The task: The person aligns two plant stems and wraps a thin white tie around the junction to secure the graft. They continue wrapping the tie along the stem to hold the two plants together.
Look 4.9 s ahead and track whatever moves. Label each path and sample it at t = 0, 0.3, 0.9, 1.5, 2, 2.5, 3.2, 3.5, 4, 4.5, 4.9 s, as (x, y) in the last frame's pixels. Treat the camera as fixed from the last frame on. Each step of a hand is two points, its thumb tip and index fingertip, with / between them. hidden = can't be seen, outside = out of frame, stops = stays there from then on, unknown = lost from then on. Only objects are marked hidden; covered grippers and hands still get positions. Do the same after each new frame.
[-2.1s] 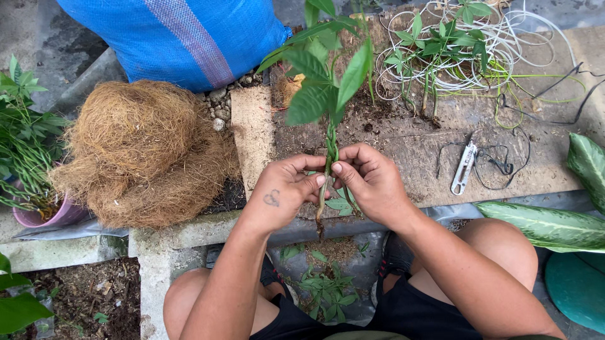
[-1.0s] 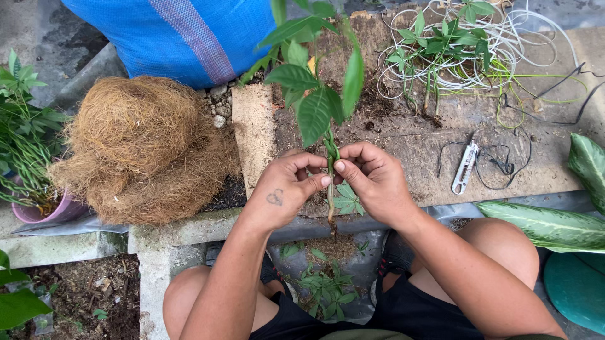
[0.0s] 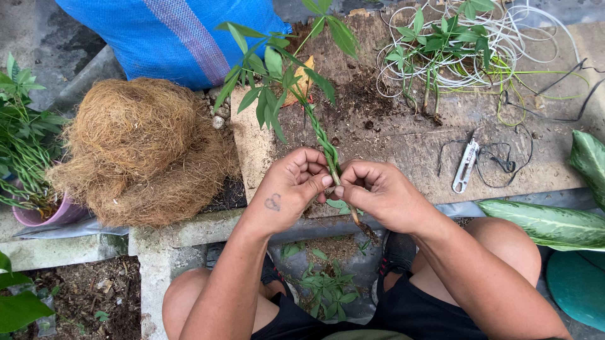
braided leafy green seedlings: (311, 115) (307, 123) (313, 120) (305, 125) (305, 126) (298, 130) (298, 129) (299, 129) (295, 129) (301, 131) (292, 130)
left hand: (331, 178)/(332, 166) (327, 178)/(332, 171) (323, 175)/(327, 166) (324, 178)/(326, 173) (321, 178)/(324, 176) (318, 174)/(319, 176) (327, 172)/(321, 170) (330, 175)/(326, 173) (336, 177)/(332, 174) (332, 173)/(337, 168) (328, 168)/(334, 167)
right hand: (339, 190)/(341, 196) (337, 193)/(345, 197) (332, 185)/(332, 190) (336, 187)/(339, 190) (333, 187)/(336, 189) (332, 182)/(330, 166) (339, 186)/(335, 179) (342, 186)/(340, 186) (343, 188)/(339, 183) (334, 191)/(335, 186) (330, 191)/(332, 188)

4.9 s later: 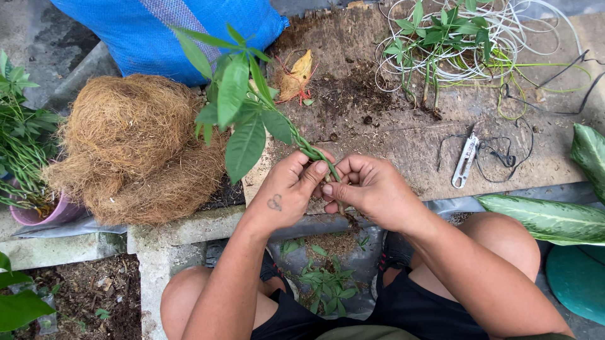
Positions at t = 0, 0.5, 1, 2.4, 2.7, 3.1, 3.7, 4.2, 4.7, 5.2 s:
braided leafy green seedlings: (289, 127) (285, 133) (286, 135) (277, 146) (278, 146) (287, 135) (299, 123) (298, 120) (296, 128) (295, 131)
left hand: (326, 165)/(333, 164) (328, 168)/(336, 171) (324, 162)/(330, 171) (328, 158)/(332, 154) (326, 166)/(328, 155) (331, 165)/(335, 154) (330, 171)/(329, 161) (339, 184)/(339, 152) (340, 191)/(343, 149) (335, 191)/(337, 150)
right hand: (328, 188)/(331, 185) (333, 190)/(333, 183) (330, 191)/(333, 185) (337, 170)/(342, 162) (338, 170)/(345, 162) (343, 175)/(340, 173) (339, 182)/(337, 175) (339, 178)/(332, 170) (338, 178)/(327, 171) (339, 183)/(332, 179)

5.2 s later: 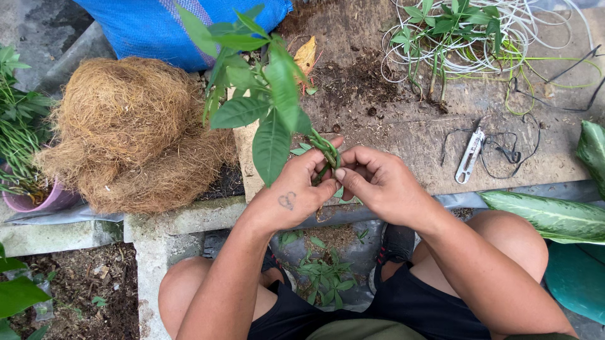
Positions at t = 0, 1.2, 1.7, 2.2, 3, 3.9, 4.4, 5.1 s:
braided leafy green seedlings: (298, 121) (308, 111) (327, 103) (318, 100) (323, 96) (316, 95) (321, 100) (315, 93)
left hand: (337, 184)/(340, 141) (330, 173)/(327, 160) (330, 168)/(338, 150) (336, 166)/(341, 150) (334, 165)/(338, 147) (330, 159)/(336, 152) (337, 163)/(337, 157) (333, 157)/(337, 151)
right hand: (341, 176)/(334, 171) (336, 167)/(336, 163) (341, 158)/(341, 152) (347, 155)/(348, 148) (347, 156)/(349, 156) (341, 168)/(343, 161) (338, 167)/(342, 149) (337, 161)/(335, 156)

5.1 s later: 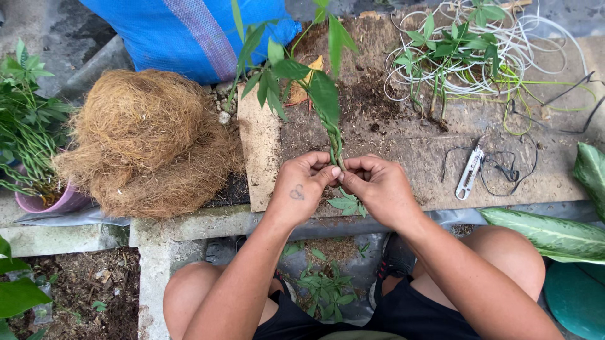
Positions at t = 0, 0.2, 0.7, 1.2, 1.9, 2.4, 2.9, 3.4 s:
braided leafy green seedlings: (321, 109) (321, 106) (321, 99) (299, 100) (340, 107) (382, 119) (381, 114) (386, 119)
left hand: (337, 169)/(340, 164) (336, 167)/(336, 162) (335, 167)/(336, 158) (327, 164)/(329, 155) (333, 183)/(339, 177) (346, 199)/(352, 188) (345, 193)/(355, 173) (345, 195)/(353, 176)
right hand: (341, 174)/(339, 169) (340, 174)/(338, 167) (348, 180)/(342, 165) (341, 181)/(333, 168) (341, 208)/(328, 170) (364, 166)/(357, 168) stops

